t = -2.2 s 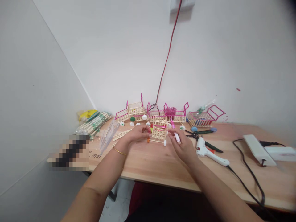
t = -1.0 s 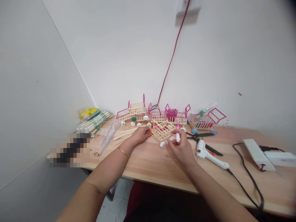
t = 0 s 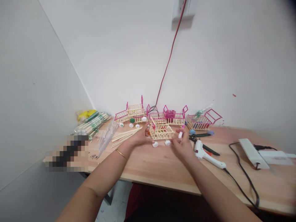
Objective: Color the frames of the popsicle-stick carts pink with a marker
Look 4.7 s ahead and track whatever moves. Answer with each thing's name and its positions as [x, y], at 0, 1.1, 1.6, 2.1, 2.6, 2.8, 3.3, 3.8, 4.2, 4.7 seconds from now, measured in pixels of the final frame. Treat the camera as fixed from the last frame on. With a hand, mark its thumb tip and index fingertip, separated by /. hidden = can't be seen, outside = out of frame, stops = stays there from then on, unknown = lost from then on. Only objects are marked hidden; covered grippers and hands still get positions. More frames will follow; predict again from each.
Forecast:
white marker with pink tip: [181, 132] [175, 134] [176, 134] [177, 133] [175, 134] [175, 134] [174, 134] [176, 133] [179, 131] [191, 120]
left hand: [155, 143]/[150, 123] [150, 145]/[155, 129] [150, 145]/[155, 128] [147, 144]/[152, 127] [150, 144]/[155, 130] [151, 145]/[156, 129] [152, 145]/[156, 130] [153, 144]/[156, 129] [154, 143]/[154, 127] [154, 142]/[154, 124]
right hand: [172, 137]/[177, 130] [165, 145]/[170, 133] [164, 146]/[171, 131] [165, 146]/[173, 130] [165, 145]/[171, 131] [166, 145]/[171, 131] [165, 145]/[170, 131] [167, 142]/[171, 131] [170, 139]/[175, 128] [189, 122]/[184, 118]

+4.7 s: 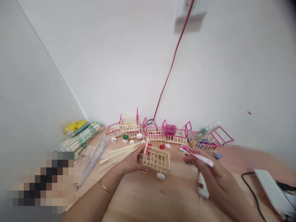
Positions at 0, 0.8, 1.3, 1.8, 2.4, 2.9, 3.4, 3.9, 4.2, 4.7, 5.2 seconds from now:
white marker with pink tip: [198, 156] [171, 126] [173, 124] [173, 124] [174, 124] [184, 122] [180, 142] [166, 140] [164, 141] [165, 137] [164, 140]
right hand: [195, 161]/[188, 150] [172, 126]/[171, 128] [174, 125]/[173, 127] [172, 126]/[171, 127] [172, 125]/[174, 127] [185, 123]/[186, 123] [180, 140]/[181, 140] [167, 140]/[167, 140] [166, 141]/[165, 141] [165, 137]/[165, 137] [165, 140]/[165, 140]

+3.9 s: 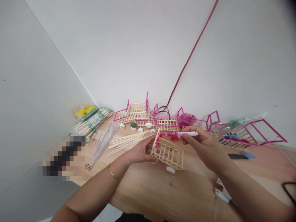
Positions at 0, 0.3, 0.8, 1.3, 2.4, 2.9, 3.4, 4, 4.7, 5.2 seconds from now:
white marker with pink tip: [181, 134] [179, 134] [180, 129] [178, 133] [178, 138] [177, 140] [176, 137] [179, 132] [178, 132] [180, 134]
right hand: [183, 134]/[182, 133] [181, 134]/[180, 133] [181, 130]/[180, 129] [180, 134]/[179, 132] [179, 141]/[178, 138] [178, 143]/[176, 139] [178, 139]/[176, 137] [180, 133]/[179, 133] [180, 133]/[180, 132] [181, 137]/[180, 134]

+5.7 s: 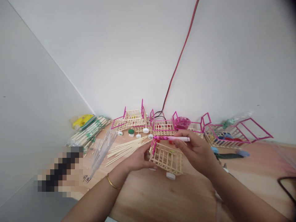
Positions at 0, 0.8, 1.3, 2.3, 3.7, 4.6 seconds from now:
white marker with pink tip: [174, 139] [172, 144] [176, 135] [175, 137] [175, 141] [173, 149]
right hand: [175, 141]/[174, 139] [175, 146]/[173, 143] [177, 136]/[176, 134] [177, 138]/[175, 137] [177, 142]/[175, 141] [174, 150]/[172, 148]

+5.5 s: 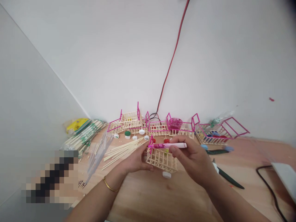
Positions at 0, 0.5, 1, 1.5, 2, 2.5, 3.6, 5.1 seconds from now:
wooden stick cart with bottle-cap wheels: [161, 158] [162, 158] [162, 157] [163, 158] [162, 157] [163, 157] [163, 159] [167, 163]
white marker with pink tip: [170, 146] [174, 145] [177, 141] [179, 141] [178, 142] [180, 143] [179, 144] [176, 155]
left hand: [155, 173]/[157, 142] [156, 173]/[156, 140] [152, 175]/[151, 138] [153, 176]/[152, 138] [152, 175]/[153, 140] [154, 176]/[156, 144] [154, 175]/[158, 146] [158, 180]/[160, 151]
right hand: [171, 146]/[171, 145] [180, 144]/[178, 144] [184, 140]/[183, 145] [184, 141]/[184, 142] [183, 142]/[182, 142] [184, 144]/[186, 146] [185, 145]/[185, 148] [180, 155]/[179, 153]

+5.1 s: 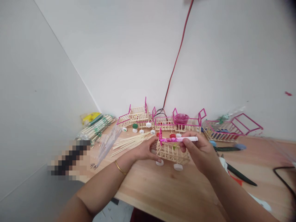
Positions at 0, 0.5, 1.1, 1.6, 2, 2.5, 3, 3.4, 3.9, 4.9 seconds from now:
white marker with pink tip: [179, 139] [180, 140] [181, 138] [180, 138] [180, 138] [179, 139] [181, 141] [179, 143] [183, 139] [181, 150]
right hand: [184, 139]/[183, 138] [184, 138]/[183, 138] [184, 137]/[183, 137] [184, 137]/[182, 137] [183, 137]/[182, 137] [183, 138]/[182, 138] [185, 138]/[183, 140] [181, 140]/[181, 142] [186, 139]/[185, 140] [182, 150]/[182, 150]

